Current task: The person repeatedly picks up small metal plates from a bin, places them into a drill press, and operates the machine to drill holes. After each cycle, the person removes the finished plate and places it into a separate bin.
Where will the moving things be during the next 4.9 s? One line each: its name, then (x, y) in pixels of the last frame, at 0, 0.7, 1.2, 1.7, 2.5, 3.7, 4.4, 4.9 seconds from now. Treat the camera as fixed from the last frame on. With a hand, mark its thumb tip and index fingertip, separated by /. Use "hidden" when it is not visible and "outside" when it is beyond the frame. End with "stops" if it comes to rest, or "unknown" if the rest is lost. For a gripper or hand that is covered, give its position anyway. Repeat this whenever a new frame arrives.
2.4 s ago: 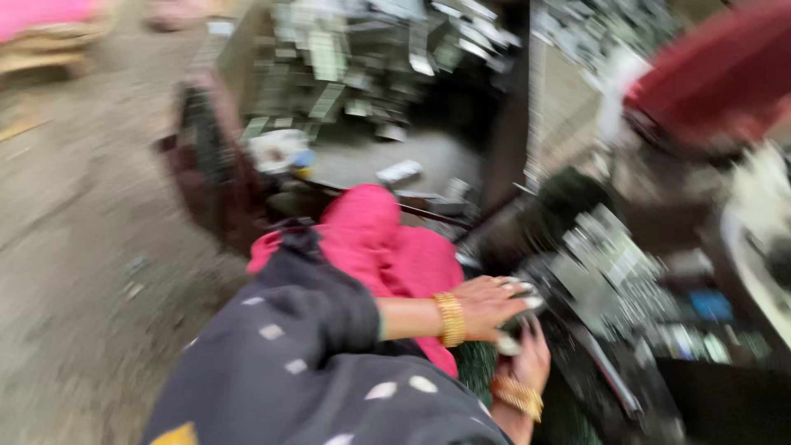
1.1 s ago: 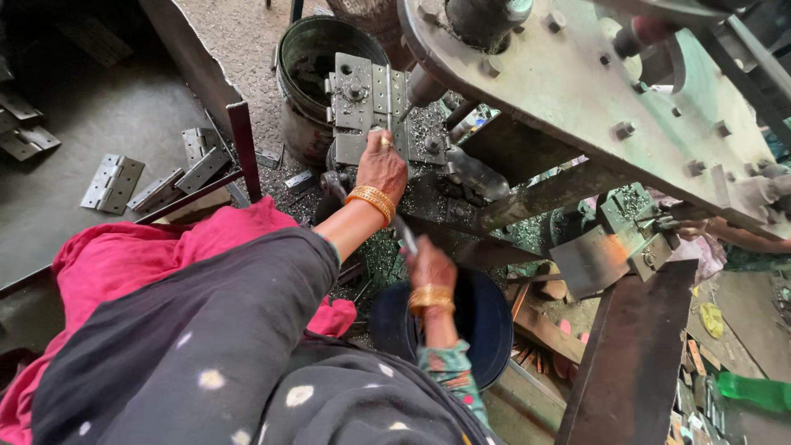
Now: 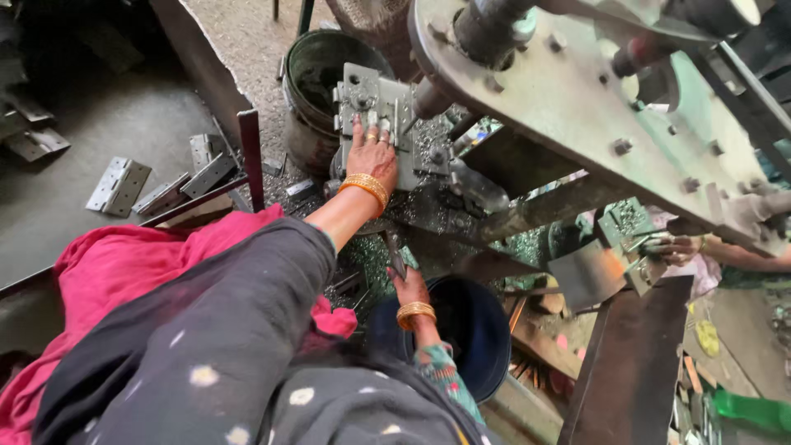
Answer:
steel hinge plate: (387, 124) (386, 167) (401, 160) (402, 161) (392, 139) (378, 113) (387, 100) (387, 100)
steel hinge plate: (119, 187) (119, 187) (119, 187) (119, 187) (119, 187) (119, 187) (131, 175) (102, 186)
drill press lever handle: (395, 256) (417, 243) (414, 236) (415, 230) (392, 258) (392, 256) (418, 217) (419, 201)
left hand: (385, 153)/(387, 137) (378, 178)/(387, 153) (407, 174)/(401, 164) (404, 180)/(398, 155) (398, 163)/(390, 138) (389, 150)/(382, 132) (145, 168)/(146, 170) (145, 208)/(114, 184)
right hand: (387, 268)/(398, 272) (429, 236)/(436, 234) (426, 232)/(439, 228) (421, 230)/(434, 222) (384, 266)/(395, 264) (395, 271)/(403, 273) (440, 202)/(448, 213) (440, 200)/(448, 206)

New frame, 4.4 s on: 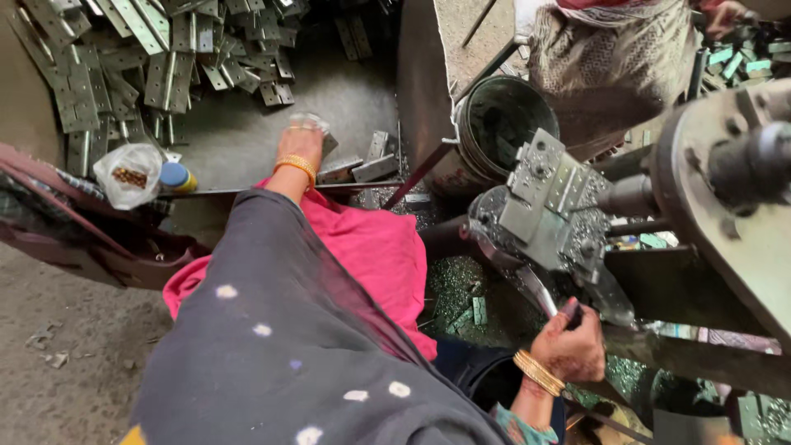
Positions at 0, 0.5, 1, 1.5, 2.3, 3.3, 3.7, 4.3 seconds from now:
steel hinge plate: (316, 141) (294, 141) (572, 228) (562, 223) (562, 206) (578, 181) (558, 216) (560, 233)
drill press lever handle: (541, 297) (548, 282) (511, 296) (508, 302) (491, 307) (508, 293) (517, 297) (530, 298)
left hand: (319, 134)/(317, 135) (303, 166)/(291, 137) (540, 238)/(548, 227) (536, 232)/(537, 207) (536, 217)/(534, 203) (546, 197)/(550, 185) (535, 219)/(544, 196) (532, 240)/(529, 232)
right hand: (575, 296)/(576, 309) (573, 293)/(576, 302) (508, 310)/(523, 315) (507, 317)/(517, 322) (484, 315)/(489, 325) (500, 318)/(507, 325) (527, 312)/(542, 311) (551, 300)/(559, 306)

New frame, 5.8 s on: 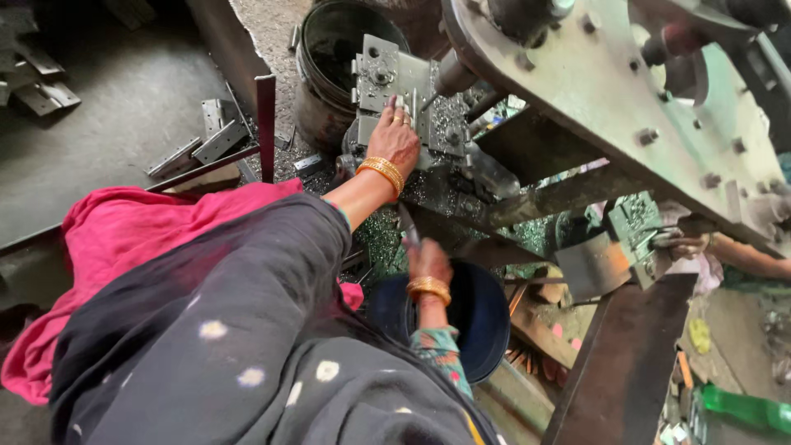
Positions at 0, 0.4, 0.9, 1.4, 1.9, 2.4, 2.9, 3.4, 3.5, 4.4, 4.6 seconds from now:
steel hinge plate: (413, 114) (408, 102) (400, 91) (406, 96) stops
steel hinge plate: (220, 142) (220, 142) (220, 142) (208, 156) (209, 140) (332, 203) (373, 210) (389, 216) (390, 217) (396, 169) (390, 179)
drill press lever handle: (409, 227) (410, 230) (397, 239) (411, 227) (403, 200) (449, 216) stops
left hand: (407, 145)/(400, 139) (408, 139)/(397, 128) (405, 129)/(399, 111) (238, 164)/(241, 156) (229, 153)/(207, 138) (338, 183)/(327, 156) (378, 194)/(358, 171) (393, 188)/(375, 173) (395, 191)/(379, 176) (337, 190)/(338, 185) (331, 187)/(330, 181)
right hand: (405, 246)/(416, 255) (406, 255)/(420, 262) (394, 251)/(405, 260) (441, 218)/(447, 224) (429, 182)/(443, 183) (340, 216)/(345, 181) (374, 212)/(371, 192) (395, 208)/(387, 187) (395, 210)/(387, 188) (384, 182)/(398, 158) (383, 189)/(397, 166)

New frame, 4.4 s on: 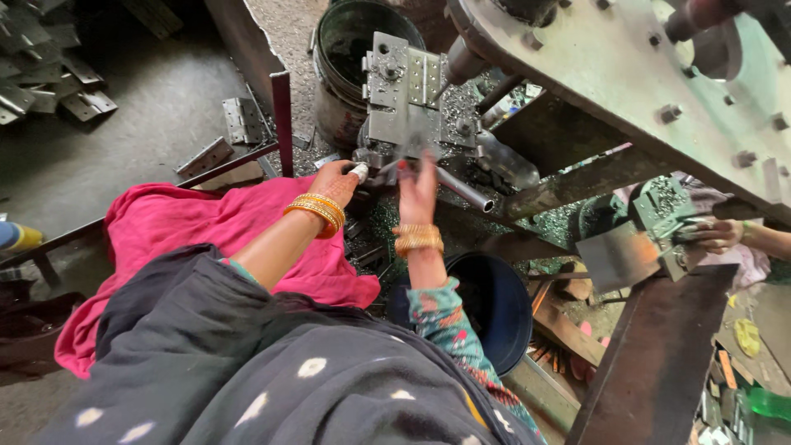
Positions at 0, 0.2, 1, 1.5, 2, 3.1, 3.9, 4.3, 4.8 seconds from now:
steel hinge plate: (410, 146) (407, 157) (398, 186) (427, 165) (428, 128) (429, 101) (432, 80) (419, 127) (430, 137)
drill press lever handle: (466, 192) (466, 192) (466, 192) (466, 192) (445, 182) (429, 217) (432, 221) (435, 215) (438, 213)
left hand: (359, 179)/(361, 174) (354, 176)/(354, 170) (400, 169)/(401, 170) (417, 152)/(413, 146) (424, 159)/(417, 152) (426, 131)/(421, 119) (420, 126)/(419, 107) (415, 145)/(416, 130) (451, 140)/(445, 140)
right hand: (404, 168)/(418, 144) (403, 175)/(418, 153) (412, 195)/(413, 177) (431, 175)/(449, 152) (462, 190)/(464, 191) (431, 244)/(444, 252) (433, 247)/(441, 254) (444, 229)/(463, 219) (449, 208)/(466, 207)

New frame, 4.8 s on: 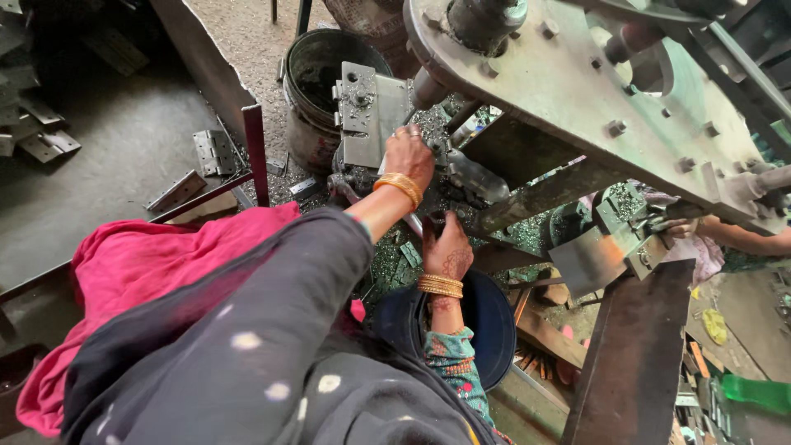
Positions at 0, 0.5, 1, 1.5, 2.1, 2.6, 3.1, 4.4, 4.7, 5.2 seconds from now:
steel hinge plate: (400, 148) (395, 134) (400, 129) (400, 115) (399, 104) (396, 92) (371, 100) (391, 84) stops
steel hinge plate: (177, 192) (177, 192) (177, 192) (177, 192) (177, 192) (177, 192) (177, 192) (376, 131) (400, 144) (393, 130)
drill press lever handle: (415, 224) (413, 222) (414, 226) (410, 225) (404, 238) (403, 233) (387, 239) (407, 185) (419, 221) (411, 234)
left hand: (422, 149)/(416, 149) (400, 154)/(390, 153) (393, 156)/(385, 157) (397, 143)/(389, 148) (387, 135)/(383, 124) (386, 130)/(384, 114) (360, 142)/(365, 120) (376, 141)/(368, 134) (403, 178)/(394, 168) (397, 160)/(389, 153)
right hand: (426, 217)/(443, 214) (416, 231)/(435, 223) (412, 246)/(423, 249) (408, 250)/(423, 256) (395, 252)/(410, 255) (403, 247)/(418, 255) (407, 254)/(418, 255) (422, 197)/(437, 194) (421, 235)/(436, 234) (413, 246)/(426, 252)

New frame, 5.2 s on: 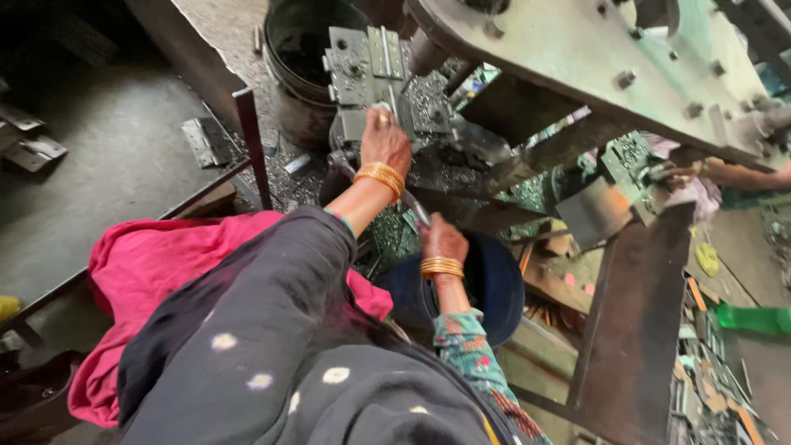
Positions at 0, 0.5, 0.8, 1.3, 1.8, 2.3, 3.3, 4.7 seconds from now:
steel hinge plate: (391, 106) (393, 106) (392, 110) (390, 97) (389, 74) (389, 58) (393, 126) (396, 94)
left hand: (398, 137)/(388, 131) (400, 141)/(385, 140) (397, 139)/(385, 138) (389, 127)/(382, 117) (391, 110)/(385, 91) (389, 98)/(387, 77) (387, 150)/(383, 147) (392, 123)/(391, 115)
right hand: (420, 223)/(434, 228) (420, 223)/(435, 226) (412, 236)/(425, 238) (418, 231)/(429, 230) (415, 235)/(427, 233) (407, 228)/(420, 230) (435, 215)/(441, 213) (423, 227)/(437, 221)

